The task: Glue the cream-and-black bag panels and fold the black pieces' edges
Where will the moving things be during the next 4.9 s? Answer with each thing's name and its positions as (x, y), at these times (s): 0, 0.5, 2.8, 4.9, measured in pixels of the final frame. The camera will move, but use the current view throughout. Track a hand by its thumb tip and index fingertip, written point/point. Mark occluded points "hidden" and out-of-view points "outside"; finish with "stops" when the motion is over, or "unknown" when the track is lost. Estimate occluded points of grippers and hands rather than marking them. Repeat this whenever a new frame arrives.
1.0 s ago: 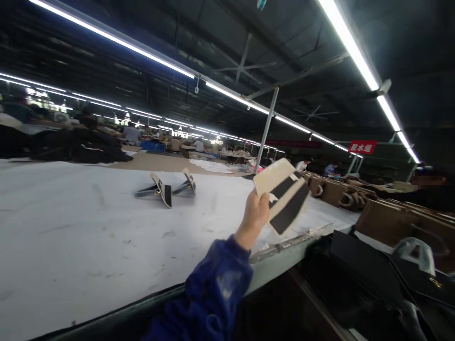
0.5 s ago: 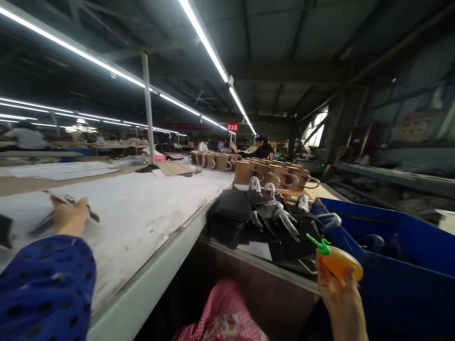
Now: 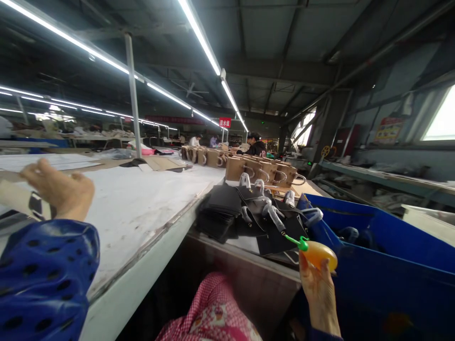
orange glue bottle with green nozzle: (318, 255) (308, 224) hidden (256, 252)
cream-and-black bag panel: (62, 198) (26, 209) stops
right hand: (324, 255)/(314, 248) (314, 220)/(307, 218) unknown

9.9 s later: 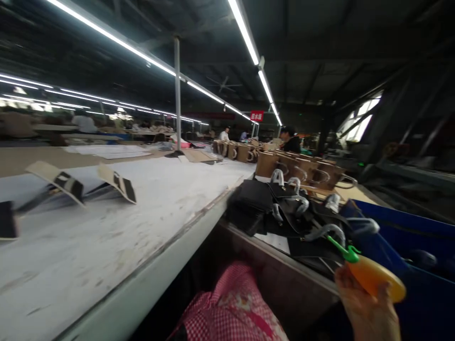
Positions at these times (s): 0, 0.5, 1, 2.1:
orange glue bottle with green nozzle: (375, 278) (347, 246) (357, 225) (318, 215)
cream-and-black bag panel: (313, 254) (313, 254) (313, 254) (290, 277)
right hand: (376, 269)/(363, 264) (356, 246)/(344, 240) (363, 222)/(351, 218) (324, 212)/(308, 207)

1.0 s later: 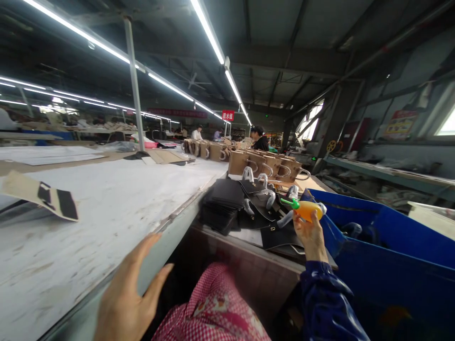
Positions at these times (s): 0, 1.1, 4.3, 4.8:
orange glue bottle with green nozzle: (308, 210) (277, 207) hidden hidden
cream-and-black bag panel: (282, 237) (256, 270) (221, 249) (217, 253)
left hand: (176, 263)/(167, 233) (234, 282)/(253, 258) (200, 269)/(205, 242) (188, 271)/(192, 249)
right hand: (312, 207)/(304, 205) (281, 204)/(269, 201) unknown

